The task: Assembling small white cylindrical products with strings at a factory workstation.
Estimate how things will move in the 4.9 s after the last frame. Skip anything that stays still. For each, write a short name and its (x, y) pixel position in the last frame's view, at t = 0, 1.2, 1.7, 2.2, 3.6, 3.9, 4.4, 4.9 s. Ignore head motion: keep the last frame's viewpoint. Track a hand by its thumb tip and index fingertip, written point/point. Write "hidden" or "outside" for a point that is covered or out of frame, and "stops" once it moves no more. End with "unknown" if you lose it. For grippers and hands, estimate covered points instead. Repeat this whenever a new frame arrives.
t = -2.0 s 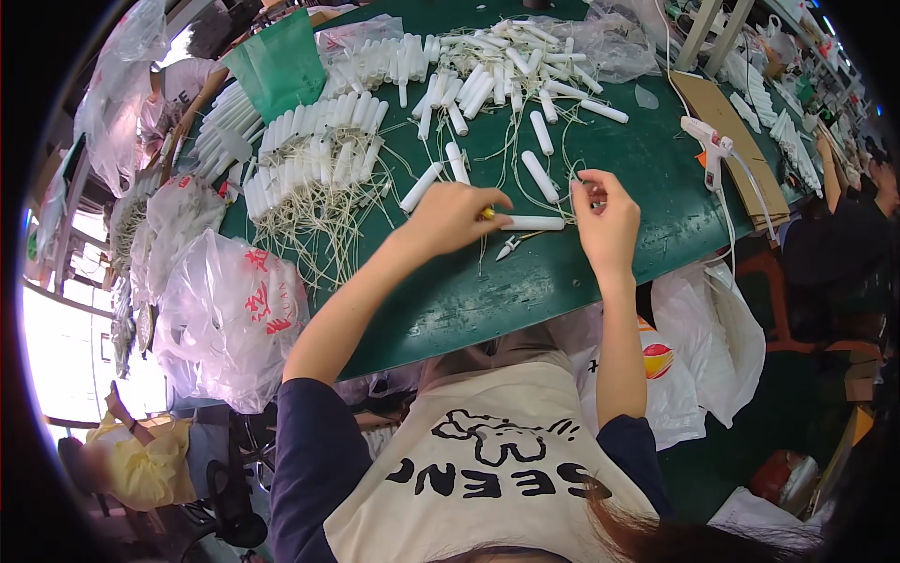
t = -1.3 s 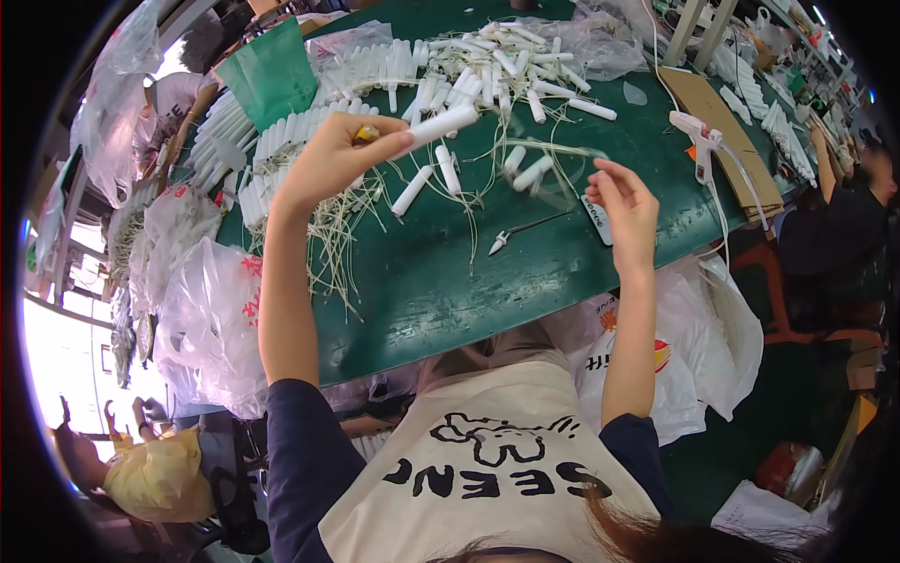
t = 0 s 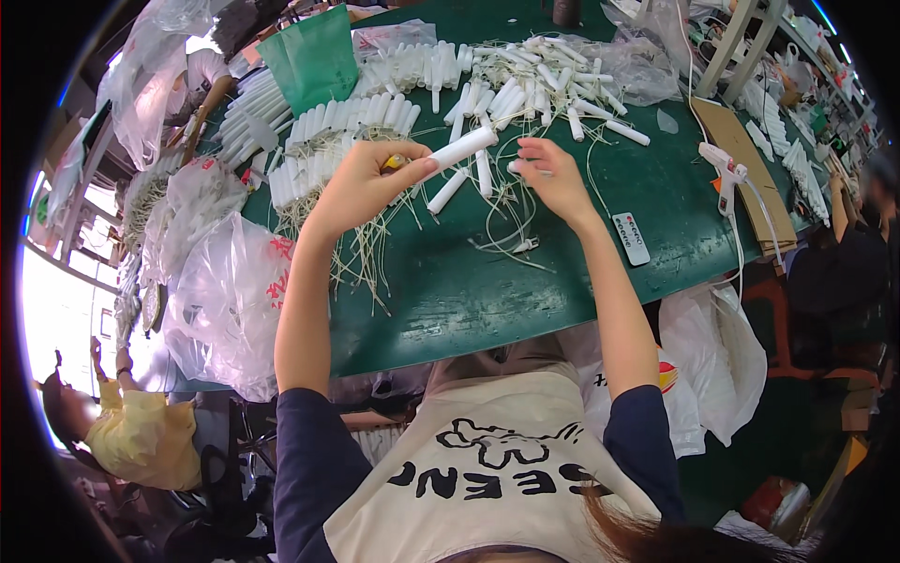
white candle tube with wire: (458, 149) (576, 252) (733, 338) (587, 317) (609, 343) (619, 378) (594, 348) (611, 344)
white candle tube with wire: (447, 190) (447, 190) (447, 190) (447, 190) (447, 190) (455, 189) (483, 187) (483, 187)
white candle tube with wire: (523, 166) (555, 181) stops
thin metal rod with white flame-shaped tip: (541, 243) (541, 243) (541, 243) (541, 243) (541, 243) (541, 243) (541, 243) (553, 261)
yellow batteries: (394, 162) (532, 251) (544, 253) (575, 294) hidden hidden hidden hidden
left hand: (432, 165)/(428, 165) (563, 264)/(546, 240) (548, 217)/(569, 205) (560, 270)/(588, 238) (483, 206)/(478, 192) (456, 199)/(445, 184) (555, 237)/(552, 225) (571, 240)/(571, 235)
right hand: (519, 161)/(521, 145) (590, 265)/(601, 228) (726, 368)/(706, 323) (586, 332)/(583, 313) (598, 353)/(586, 332) (625, 390)/(597, 374) (601, 367)/(581, 348) (611, 363)/(593, 344)

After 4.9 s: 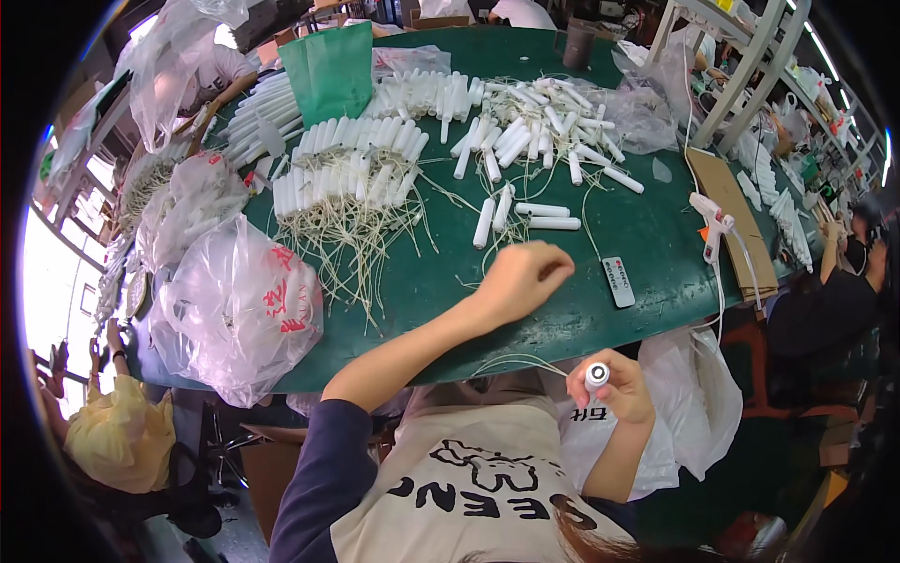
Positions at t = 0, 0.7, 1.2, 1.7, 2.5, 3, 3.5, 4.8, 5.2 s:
white candle tube with wire: (596, 377) (578, 347) (563, 363) (547, 427) (565, 325) (562, 329) (561, 343) (597, 346) (599, 347)
small remote control: (619, 281) (619, 281) (619, 281) (612, 276) (654, 327) (634, 316) (615, 264) (623, 277) (623, 277)
thin metal rod with white flame-shaped tip: (572, 311) (571, 332) (546, 361) (535, 425) (544, 319) (544, 319) (544, 330) (541, 286) (541, 286)
left hand: (565, 279)/(564, 274) (574, 326)/(572, 321) (553, 364)/(565, 369) (540, 431)/(554, 436) (559, 302)/(564, 316) (558, 310)/(564, 323) (556, 328)/(561, 340) (593, 297)/(599, 334) (580, 299)/(576, 345)
right hand: (596, 395)/(579, 377) (578, 360)/(566, 340) (585, 340)/(579, 331) (602, 275)/(628, 269) (670, 302)/(652, 311) (645, 290)/(629, 305) (619, 254)/(629, 250) (607, 353)/(602, 327) (612, 354)/(606, 332)

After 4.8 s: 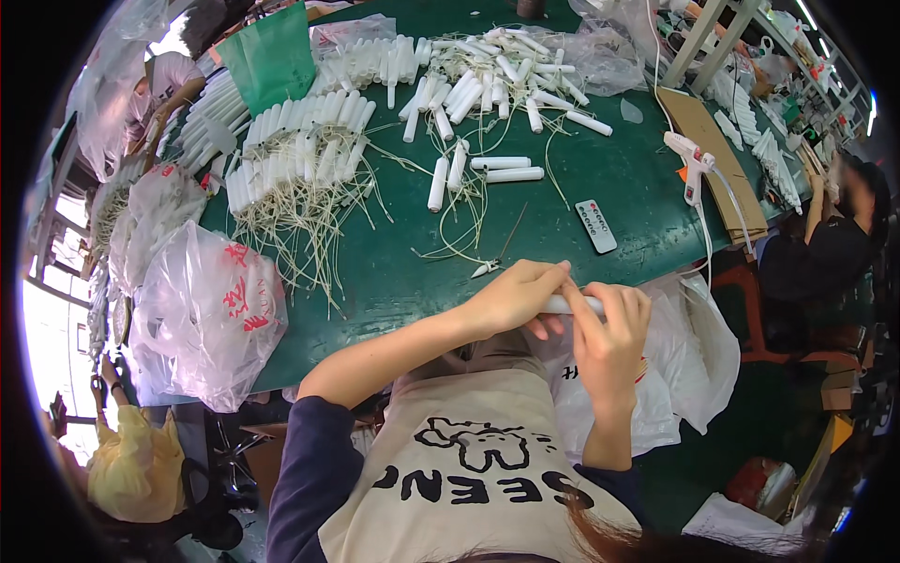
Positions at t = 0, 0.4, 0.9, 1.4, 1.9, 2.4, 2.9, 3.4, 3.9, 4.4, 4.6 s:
white candle tube with wire: (571, 305) (572, 307) (577, 310) (372, 233) (282, 111) hidden hidden hidden hidden hidden hidden
white candle tube with wire: (457, 165) (457, 165) (457, 165) (457, 165) (457, 165) (457, 165) (457, 165) (457, 165) (452, 164) (446, 119) (467, 137)
white candle tube with wire: (437, 184) (437, 184) (437, 184) (437, 184) (437, 184) (437, 184) (437, 184) (436, 188) (426, 88) outside outside
yellow batteries: hidden (540, 293) (520, 296) (340, 226) hidden hidden hidden hidden hidden (378, 18) (381, 14)
left hand: (561, 252)/(573, 292) (548, 255)/(550, 305) (548, 297)/(552, 296) (378, 232)/(374, 233) (290, 104)/(266, 123) (303, 111)/(280, 117) (375, 97)/(356, 100) (442, 194)/(415, 191) (427, 94)/(419, 103) outside/(429, 3) outside/(441, 1)
right hand: (583, 313)/(574, 285) (589, 313)/(578, 290) (578, 324)/(583, 299) (547, 320)/(557, 290) (553, 300)/(553, 284) (557, 298)/(561, 283) (552, 302)/(555, 289) (547, 309)/(551, 296) stops

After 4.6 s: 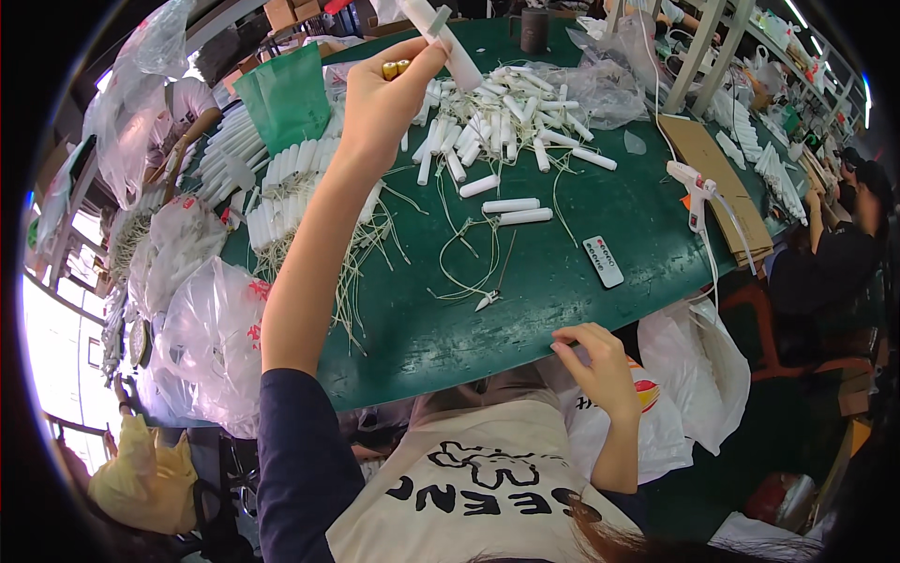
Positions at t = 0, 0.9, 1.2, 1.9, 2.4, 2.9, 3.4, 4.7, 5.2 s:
white candle tube with wire: (478, 186) (480, 195) (530, 170) (699, 152) (638, 245) (649, 309) (625, 375) (587, 364) (556, 363)
white candle tube with wire: (444, 42) (448, 107) (383, 101) (395, 202) (450, 153) (427, 66) (456, 164) (474, 198) (474, 198)
white candle tube with wire: (456, 166) (456, 166) (456, 166) (456, 166) (456, 166) (518, 185) (504, 188) stops
yellow batteries: (394, 68) (406, 120) (354, 119) hidden hidden hidden hidden hidden hidden
left hand: (444, 51)/(449, 53) (457, 114)/(457, 119) (393, 108)/(390, 111) (395, 206)/(380, 207) (453, 151)/(435, 174) (376, 36)/(378, 86) (457, 162)/(448, 176) (555, 327)/(569, 296) (537, 319)/(562, 294)
right hand: (559, 345)/(561, 334) (493, 205)/(504, 194) (561, 157)/(559, 151) (730, 180)/(714, 164) (677, 205)/(655, 183) (650, 264)/(636, 256) (621, 331)/(605, 320) (559, 393)/(553, 376) (549, 384)/(545, 370)

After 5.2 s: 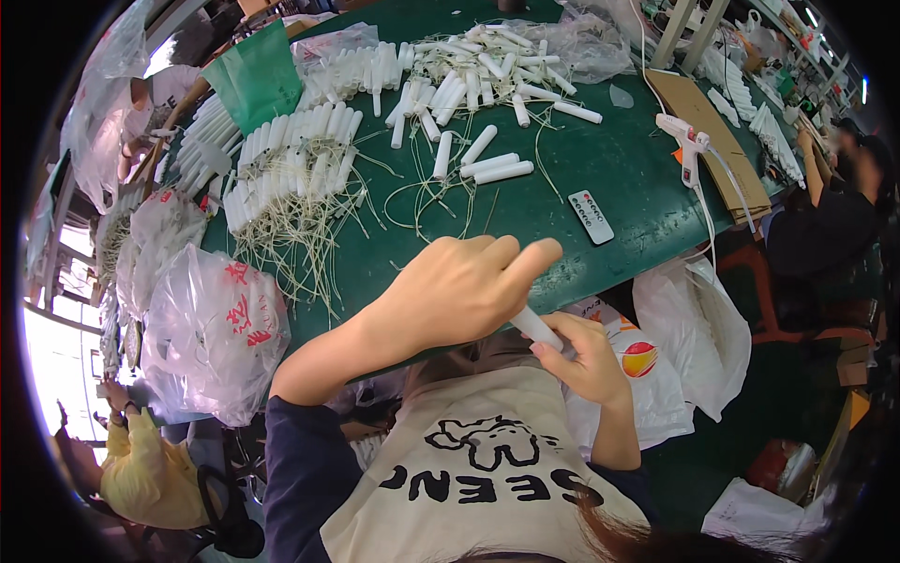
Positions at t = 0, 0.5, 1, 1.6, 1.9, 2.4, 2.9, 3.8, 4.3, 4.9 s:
white candle tube with wire: (534, 327) (529, 316) (527, 310) (539, 296) (534, 297) (535, 297) (550, 288) (535, 306) (516, 326) (514, 335)
small remote control: (591, 217) (591, 217) (591, 217) (591, 217) (591, 217) (591, 217) (591, 217) (591, 217) (588, 210) (592, 246)
thin metal rod with white flame-shaped tip: (489, 220) hidden hidden hidden hidden hidden (470, 222) (478, 301) (491, 313) (493, 321)
left hand: (516, 279)/(541, 250) (493, 262)/(519, 223) (515, 242)/(516, 224) (484, 222)/(474, 216) (478, 225)/(480, 216) (472, 221)/(475, 219) (481, 212)/(478, 209) (518, 291)/(538, 301) (502, 310)/(516, 320) unknown
right hand: (535, 350)/(530, 334) (533, 344)/(528, 324) (531, 333)/(526, 313) (542, 320)/(534, 307) (539, 320)/(531, 309) (541, 320)/(533, 308) (553, 312)/(544, 303) (540, 325)/(531, 309) (579, 206)/(606, 200) (584, 228)/(581, 231)

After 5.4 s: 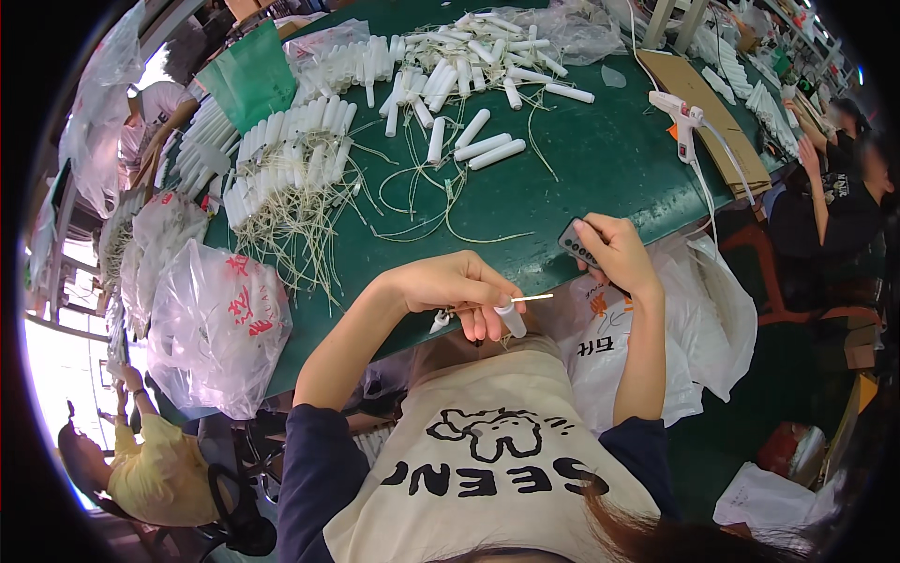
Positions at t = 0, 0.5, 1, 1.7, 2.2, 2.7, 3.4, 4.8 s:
white candle tube with wire: (510, 318) (506, 315) (497, 310) (486, 273) (535, 244) (493, 262) (507, 263) (283, 120)
small remote control: (582, 246) (567, 255) (581, 187) (588, 198) stops
thin metal rod with white flame-shaped tip: (491, 303) (487, 301) (476, 297) (445, 264) (438, 255) (372, 274) stops
left hand: (507, 299)/(518, 311) (503, 296)/(515, 310) (496, 293)/(509, 304) (477, 254)/(497, 263) (428, 256)/(428, 252) (472, 200)/(502, 248) (489, 218)/(492, 264) (293, 118)/(273, 127)
right hand: (576, 226)/(580, 250) (558, 237)/(565, 258) (581, 177)/(593, 186) (497, 288)/(491, 251) (527, 260)/(525, 238) (514, 271)/(489, 244) (523, 271)/(501, 246) (530, 248)/(533, 240)

